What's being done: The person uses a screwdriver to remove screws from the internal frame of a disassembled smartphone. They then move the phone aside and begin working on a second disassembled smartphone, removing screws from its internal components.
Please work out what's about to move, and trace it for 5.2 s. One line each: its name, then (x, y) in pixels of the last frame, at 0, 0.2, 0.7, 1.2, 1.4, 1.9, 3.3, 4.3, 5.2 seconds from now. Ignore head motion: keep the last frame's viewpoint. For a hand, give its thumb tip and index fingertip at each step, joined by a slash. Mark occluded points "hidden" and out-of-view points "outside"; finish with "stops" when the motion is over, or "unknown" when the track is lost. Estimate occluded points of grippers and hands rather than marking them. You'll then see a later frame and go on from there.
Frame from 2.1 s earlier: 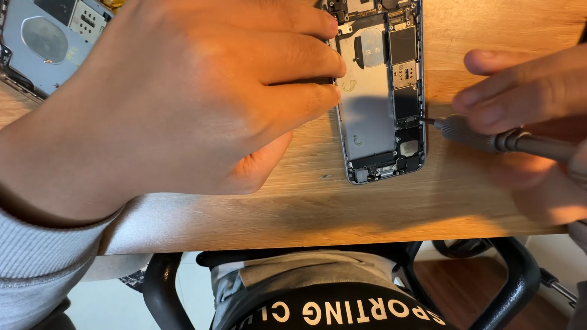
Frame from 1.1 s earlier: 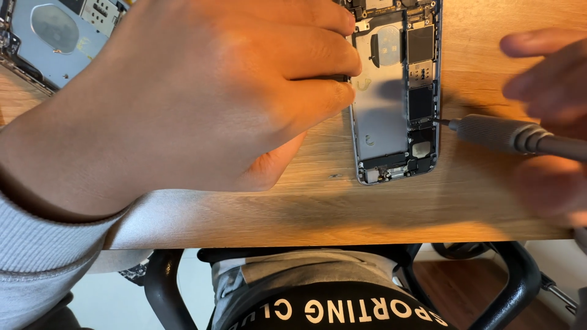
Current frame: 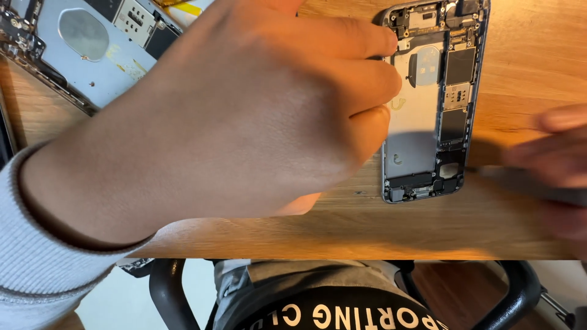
gray precision screwdriver: (537, 186) (525, 189) (518, 186) (567, 113) outside outside outside (561, 148) (561, 144)
tiny screw: hidden hidden hidden hidden hidden (407, 61) (472, 105) (455, 133) (449, 132)
left hand: (310, 68)/(345, 86) (312, 68)/(347, 83) (303, 73)/(342, 89) (325, 65)/(374, 81) (345, 45)/(409, 53) (415, 65)/(456, 67) (475, 69)/(457, 100) (451, 108)/(430, 147) (444, 130)/(416, 153)
right hand: (513, 201)/(521, 165) (491, 190)/(500, 173) (482, 166)/(491, 167) outside/(580, 86) outside outside outside (545, 139)/(560, 119) (555, 133)/(567, 117)

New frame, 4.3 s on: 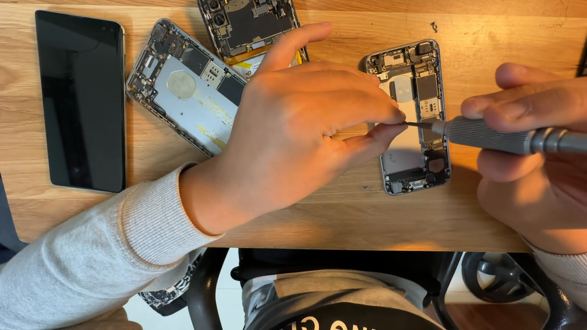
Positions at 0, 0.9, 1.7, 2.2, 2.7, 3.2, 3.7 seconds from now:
left hand: (400, 108)/(390, 132) (403, 124)/(385, 139) (408, 125)/(386, 137) (404, 120)/(394, 122) stops
right hand: (492, 132)/(500, 118) (500, 128)/(505, 117) (511, 141)/(504, 120) (507, 125)/(505, 114) (507, 130)/(505, 115) (509, 127)/(510, 116) (521, 133)/(510, 119)

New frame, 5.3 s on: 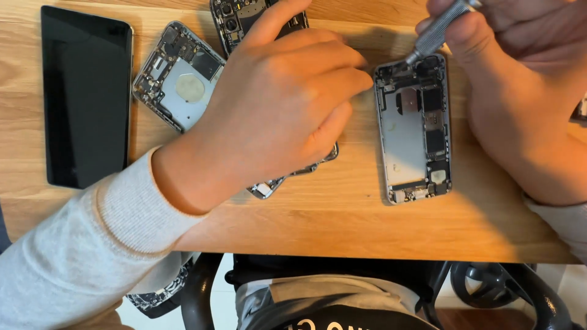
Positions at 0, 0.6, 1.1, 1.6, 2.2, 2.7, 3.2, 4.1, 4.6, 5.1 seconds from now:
gray precision screwdriver: (442, 29) (435, 34) (435, 38) (446, 43) (447, 70) (445, 74) (443, 77) (467, 70) (477, 49) (527, 37)
open silver phone frame without battery: (414, 128) (411, 123) (411, 123) (410, 125) (412, 124) (409, 123) (412, 124) (412, 125) (414, 132) (433, 145)
left hand: (339, 83)/(362, 87) (341, 88)/(364, 80) (339, 91)/(358, 85) (342, 91)/(353, 89) (348, 105)/(353, 89) (346, 95)/(350, 89) (338, 97)/(351, 84) (340, 92)/(363, 81) (345, 83)/(368, 87) (488, 54)/(499, 49)
right hand: (463, 12)/(443, 9) (466, 6)/(445, 26) (467, 9)/(444, 21) (450, 36)/(438, 39) (446, 78)/(429, 61) unknown

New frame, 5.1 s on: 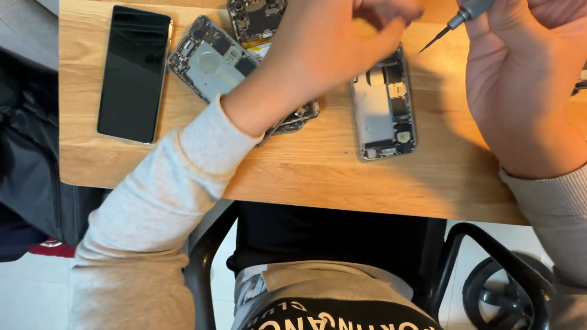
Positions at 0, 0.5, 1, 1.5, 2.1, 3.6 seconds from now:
gray precision screwdriver: (447, 22) (483, 7) (480, 10) (478, 13) (475, 17) (387, 30)
left hand: (405, 24)/(412, 21) (422, 76)/(419, 69) (419, 71)/(413, 70) (411, 71)/(409, 73) (408, 72)/(408, 70) (314, 62)/(339, 68)

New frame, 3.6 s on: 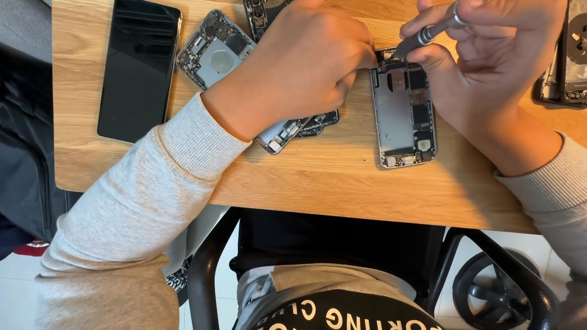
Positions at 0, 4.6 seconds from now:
gray precision screwdriver: (426, 36) (422, 112)
left hand: (337, 64)/(362, 71) outside/(215, 1)
right hand: (412, 46)/(475, 19) (373, 129)/(437, 130)

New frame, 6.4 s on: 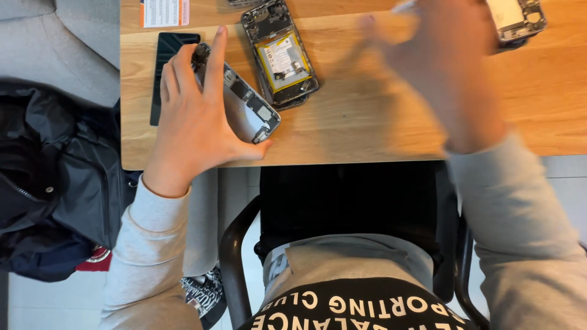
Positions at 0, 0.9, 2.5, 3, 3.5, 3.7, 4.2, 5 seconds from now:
gray precision screwdriver: (405, 6) hidden hidden (506, 77) (452, 58) (454, 56) (507, 21) outside
open phone frame with yellow adhesive residue: (235, 96) (263, 94) (281, 54) stops
open black phone with yellow-edged battery: (280, 52) hidden (398, 42) stops
left hand: (271, 144)/(220, 31) (295, 148)/(262, 36) (359, 250)/(376, 263) unknown

